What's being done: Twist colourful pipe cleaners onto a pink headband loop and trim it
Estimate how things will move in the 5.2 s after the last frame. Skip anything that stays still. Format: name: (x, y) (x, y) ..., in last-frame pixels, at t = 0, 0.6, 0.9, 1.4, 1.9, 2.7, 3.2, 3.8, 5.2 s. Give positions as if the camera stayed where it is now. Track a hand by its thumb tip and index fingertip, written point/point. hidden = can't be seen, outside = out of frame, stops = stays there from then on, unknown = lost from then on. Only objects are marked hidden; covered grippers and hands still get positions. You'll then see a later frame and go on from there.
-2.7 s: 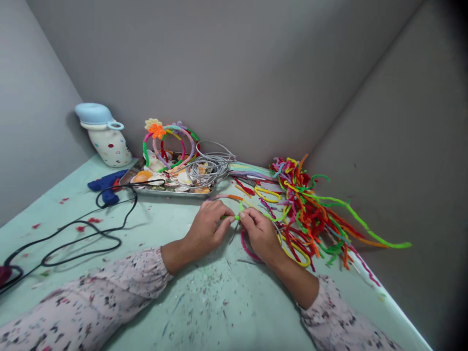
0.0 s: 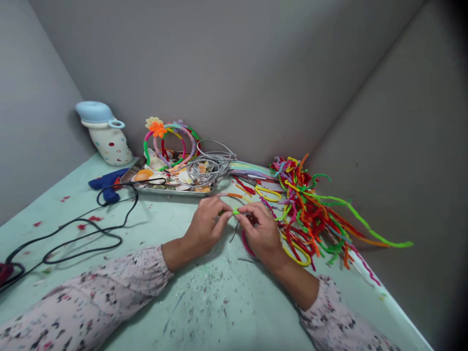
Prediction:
right hand: (239, 214)/(238, 212) (240, 214)/(239, 214) (242, 213)/(240, 217) (242, 212)/(240, 219) (242, 212)/(241, 221) (242, 211)/(245, 224) (242, 210)/(245, 224) (243, 211)/(247, 225) (242, 217)/(237, 208)

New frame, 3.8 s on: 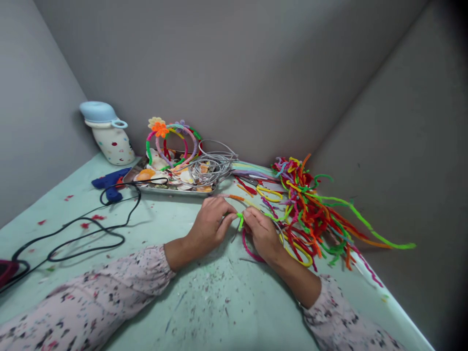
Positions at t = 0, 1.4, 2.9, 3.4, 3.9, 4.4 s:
right hand: (244, 211)/(248, 225) (244, 217)/(238, 208) (239, 214)/(241, 214) (243, 212)/(245, 220) (244, 210)/(244, 218) (245, 210)/(246, 223)

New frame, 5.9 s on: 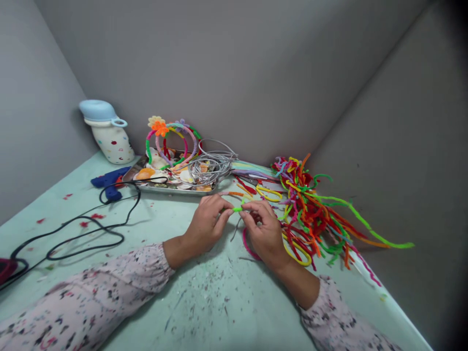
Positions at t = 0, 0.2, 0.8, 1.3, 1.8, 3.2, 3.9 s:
right hand: (243, 212)/(241, 208) (244, 213)/(241, 207) (243, 213)/(241, 211) (246, 212)/(241, 213) (245, 210)/(244, 217) (244, 211)/(250, 222) (248, 214)/(241, 206)

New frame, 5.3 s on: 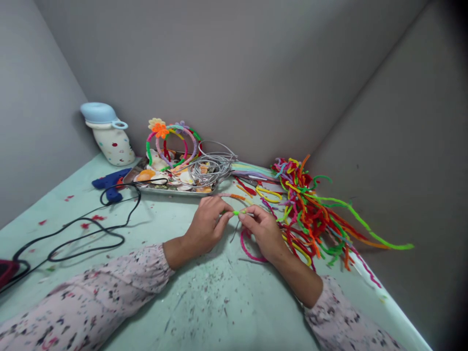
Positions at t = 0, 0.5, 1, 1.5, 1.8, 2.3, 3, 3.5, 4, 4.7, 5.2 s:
right hand: (240, 214)/(242, 217) (242, 214)/(245, 220) (243, 213)/(244, 219) (243, 212)/(249, 205) (243, 214)/(245, 211) (243, 213)/(243, 212) (246, 210)/(246, 219) (245, 209)/(251, 224) (244, 209)/(249, 224) (245, 215)/(240, 206) (242, 214)/(240, 210)

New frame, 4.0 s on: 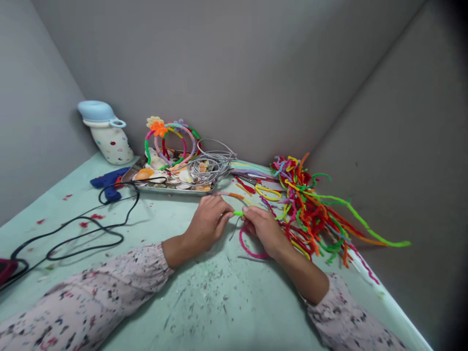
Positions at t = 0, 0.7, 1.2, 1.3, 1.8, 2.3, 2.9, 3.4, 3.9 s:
right hand: (243, 207)/(247, 222) (244, 213)/(239, 205) stops

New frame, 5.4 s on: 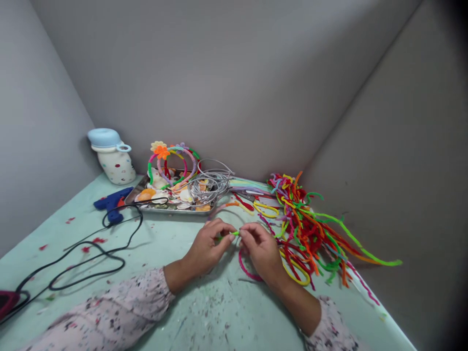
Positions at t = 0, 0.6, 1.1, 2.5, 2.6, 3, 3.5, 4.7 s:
multicoloured pipe-cleaner-wrapped headband: (233, 220) (227, 213) (234, 235) (242, 236) (245, 233) (245, 233) (248, 232) (252, 220)
left hand: (233, 233)/(236, 232) (213, 206)/(217, 215) (221, 210)/(227, 223) (213, 202)/(215, 215) (214, 204)/(212, 220) (227, 217)/(224, 211) (222, 212)/(226, 213) (223, 208)/(232, 215)
right hand: (242, 230)/(242, 230) (242, 248)/(236, 243) (251, 217)/(246, 224) (258, 219)/(257, 226) (262, 214)/(259, 221) (262, 214)/(261, 221) (265, 213)/(263, 220) (270, 207)/(266, 212)

